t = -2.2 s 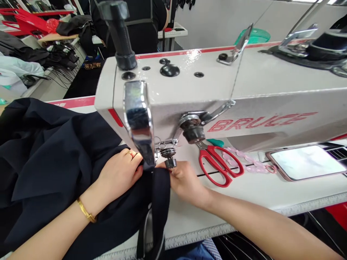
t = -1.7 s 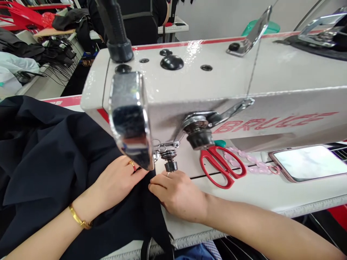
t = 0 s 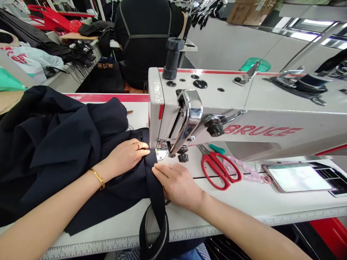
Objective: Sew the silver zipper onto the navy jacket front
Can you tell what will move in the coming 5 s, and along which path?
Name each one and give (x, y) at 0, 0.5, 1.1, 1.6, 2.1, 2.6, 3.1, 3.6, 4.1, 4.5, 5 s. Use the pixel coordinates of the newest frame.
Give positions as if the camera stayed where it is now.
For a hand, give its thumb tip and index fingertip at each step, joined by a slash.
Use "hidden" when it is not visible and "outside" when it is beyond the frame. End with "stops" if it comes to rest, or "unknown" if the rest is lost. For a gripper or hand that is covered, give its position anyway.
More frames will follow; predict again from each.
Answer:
navy jacket front: (68, 148) (68, 150) (77, 154) (82, 148) (85, 149) (80, 143) (63, 155) (25, 188) hidden hidden hidden
silver zipper with navy strip: (156, 199) (153, 202) (160, 205) (160, 203) (159, 202) (158, 195) (155, 202) (150, 224) outside outside outside
left hand: (142, 153)/(147, 155) (142, 157)/(142, 159) (149, 166)/(153, 165) (152, 161)/(155, 159) (154, 159)/(153, 160) (148, 144)/(144, 151) (144, 152)/(147, 151) (135, 175)/(140, 169) outside outside (125, 196)/(126, 193)
right hand: (161, 180)/(154, 171) (155, 176)/(148, 164) (163, 177)/(161, 173) (164, 174)/(162, 169) (163, 174)/(161, 177) (164, 166)/(159, 166) (159, 191)/(150, 180) outside outside outside outside

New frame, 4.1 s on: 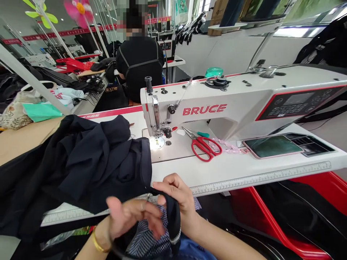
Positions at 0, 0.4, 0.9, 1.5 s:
navy jacket front: (81, 166) (81, 166) (81, 162) (95, 150)
silver zipper with navy strip: (165, 202) (151, 202) (145, 192) (145, 183)
left hand: (124, 196)/(154, 207) (146, 198)/(147, 200) (137, 162)/(138, 164) (147, 153)/(155, 154)
right hand: (158, 197)/(153, 184) (155, 207)/(146, 199) (144, 228)/(138, 216) (140, 222)/(136, 218)

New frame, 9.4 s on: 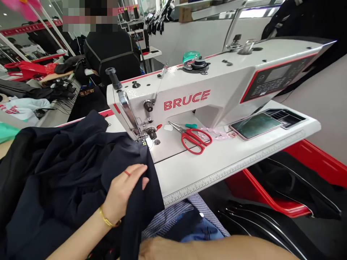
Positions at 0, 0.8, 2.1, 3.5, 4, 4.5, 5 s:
navy jacket front: (76, 184) (83, 175) (42, 214) (70, 211) (39, 227) (37, 228) (44, 224)
silver zipper with navy strip: (134, 209) (150, 177) outside hidden hidden outside hidden
left hand: (141, 179)/(146, 167) (145, 160)/(147, 152) outside outside outside outside outside
right hand: outside (152, 169)/(151, 170) (145, 205)/(142, 197) outside outside (104, 259)/outside outside

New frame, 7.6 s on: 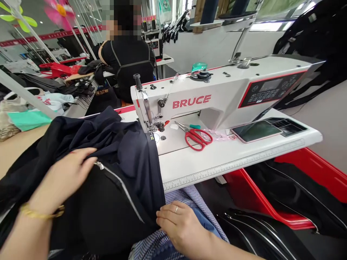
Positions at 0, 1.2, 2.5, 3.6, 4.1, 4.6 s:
navy jacket front: (87, 177) (110, 158) (109, 149) (106, 139) (87, 150) (89, 162)
silver zipper with navy strip: (156, 181) (161, 167) (159, 162) (153, 146) (152, 147) (156, 168)
right hand: (161, 224)/(155, 222) (169, 195)/(164, 193) (169, 184)/(163, 185) (163, 152)/(156, 154) (160, 154)/(155, 155) (162, 168)/(154, 165)

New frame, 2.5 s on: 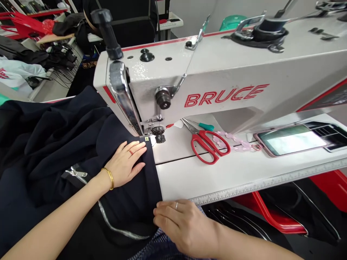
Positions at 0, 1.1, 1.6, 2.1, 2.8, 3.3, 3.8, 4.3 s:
navy jacket front: (73, 166) (74, 144) (34, 169) (33, 193) (66, 162) (66, 165) (53, 178) (55, 182)
silver zipper with navy strip: (152, 181) (146, 153) (145, 155) (147, 192) (149, 183) (149, 184) (145, 205) (160, 214)
right hand: (163, 223)/(156, 221) (159, 163)/(149, 165) (154, 166)/(147, 165) (155, 188)/(145, 182) (150, 177)/(151, 176) (158, 182)/(156, 188) (124, 252)/(125, 223) (161, 232)/(164, 220)

